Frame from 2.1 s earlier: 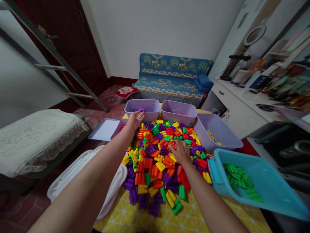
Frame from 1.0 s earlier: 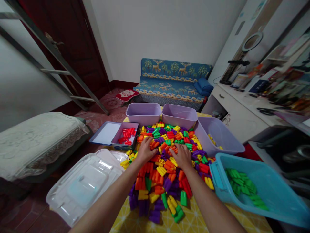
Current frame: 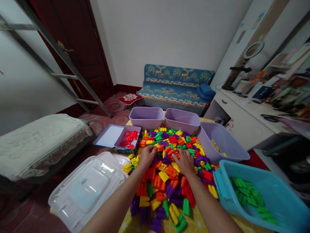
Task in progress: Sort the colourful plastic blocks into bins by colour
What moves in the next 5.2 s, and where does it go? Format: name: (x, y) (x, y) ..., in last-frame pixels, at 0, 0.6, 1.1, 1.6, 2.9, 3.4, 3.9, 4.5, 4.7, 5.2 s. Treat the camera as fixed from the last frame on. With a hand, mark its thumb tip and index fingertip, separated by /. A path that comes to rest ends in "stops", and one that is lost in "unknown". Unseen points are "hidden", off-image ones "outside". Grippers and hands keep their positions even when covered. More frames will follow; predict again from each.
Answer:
left hand: (156, 148)/(157, 149) (153, 143)/(156, 137) (151, 143)/(153, 143) (150, 146)/(153, 141) (138, 162)/(139, 150) (131, 173)/(139, 155) (149, 163)/(151, 150) (162, 157)/(167, 147) (142, 179)/(149, 170) (132, 188)/(142, 176)

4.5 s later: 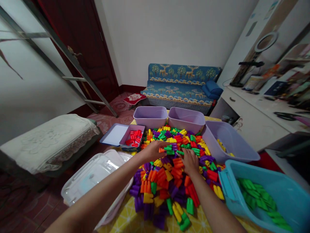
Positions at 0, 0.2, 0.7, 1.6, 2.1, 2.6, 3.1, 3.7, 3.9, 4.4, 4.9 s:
left hand: (166, 155)/(171, 146) (146, 176)/(152, 168) (137, 185)/(146, 173) (144, 201)/(153, 171) (146, 200)/(159, 178) (164, 160)/(167, 144) (153, 208)/(159, 198) (162, 157)/(163, 148) stops
right hand: (180, 153)/(181, 150) (180, 152)/(182, 150) (179, 152)/(182, 150) (180, 154)/(182, 150) (181, 154)/(182, 151) (180, 155)/(182, 151) (180, 155)/(182, 151) (181, 155)/(182, 152) (181, 155)/(182, 151) (184, 152)/(183, 147) (180, 164)/(178, 161)

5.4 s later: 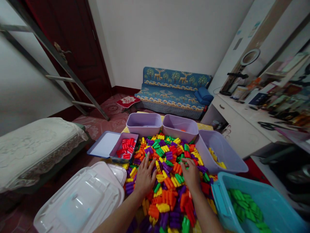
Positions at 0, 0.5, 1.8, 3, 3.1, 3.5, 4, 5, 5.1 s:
red plastic block: hidden (173, 157) (132, 152) hidden hidden hidden hidden hidden hidden
green plastic block: hidden hidden hidden (169, 159) (172, 160) (254, 192) hidden hidden hidden
right hand: (182, 162)/(180, 159) (175, 159)/(171, 152) (130, 157)/(133, 148) (171, 163)/(170, 160) (174, 164)/(175, 161) (249, 190)/(241, 186) (224, 180)/(223, 178) (179, 167)/(178, 163) (181, 167)/(179, 164)

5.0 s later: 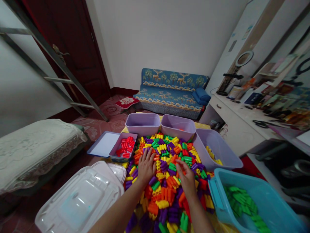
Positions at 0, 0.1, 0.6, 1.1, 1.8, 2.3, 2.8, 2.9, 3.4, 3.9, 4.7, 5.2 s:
yellow plastic block: hidden hidden hidden hidden (171, 163) (172, 164) (166, 164) (168, 162) (217, 153) hidden hidden hidden
green plastic block: hidden hidden hidden hidden hidden hidden hidden hidden (180, 166) (179, 165) (173, 164) (174, 164)
left hand: (154, 162)/(156, 154) (154, 162)/(156, 154) (154, 162)/(156, 154) (154, 162)/(156, 154) (154, 162)/(156, 154) (156, 162)/(158, 153) (157, 155)/(156, 154) (155, 155)/(154, 150) (154, 162)/(153, 150) stops
right hand: (177, 165)/(176, 161) (179, 164)/(177, 162) (189, 161)/(190, 158) (178, 165)/(179, 166) (173, 164)/(169, 160) (173, 161)/(172, 161) (165, 164)/(165, 163) (169, 162)/(169, 162) (214, 153)/(215, 153) (177, 165)/(177, 159) (172, 165)/(173, 159) (173, 165)/(172, 159)

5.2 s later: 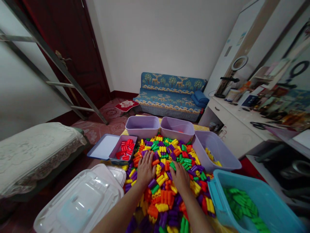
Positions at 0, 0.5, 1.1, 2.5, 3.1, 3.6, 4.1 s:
orange plastic block: hidden hidden hidden (171, 169) (178, 163) (182, 149) (186, 138)
right hand: (172, 167)/(172, 161) (184, 178)/(181, 174) (168, 169)/(168, 161) (172, 171)/(169, 165) (179, 163)/(178, 160) (181, 147)/(182, 148) (184, 138)/(187, 139)

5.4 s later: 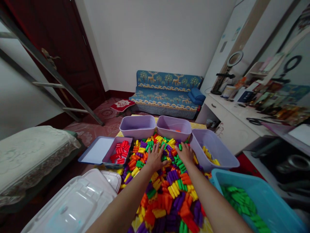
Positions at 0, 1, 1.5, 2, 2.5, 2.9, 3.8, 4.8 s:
green plastic block: hidden hidden hidden hidden (167, 167) (168, 163) (168, 160) (167, 160)
right hand: (177, 147)/(180, 143) (165, 167)/(166, 159) (164, 168)/(166, 159) (165, 167)/(166, 159) (165, 167)/(166, 159) (164, 165)/(167, 158) (165, 159)/(169, 158) (165, 160)/(168, 158)

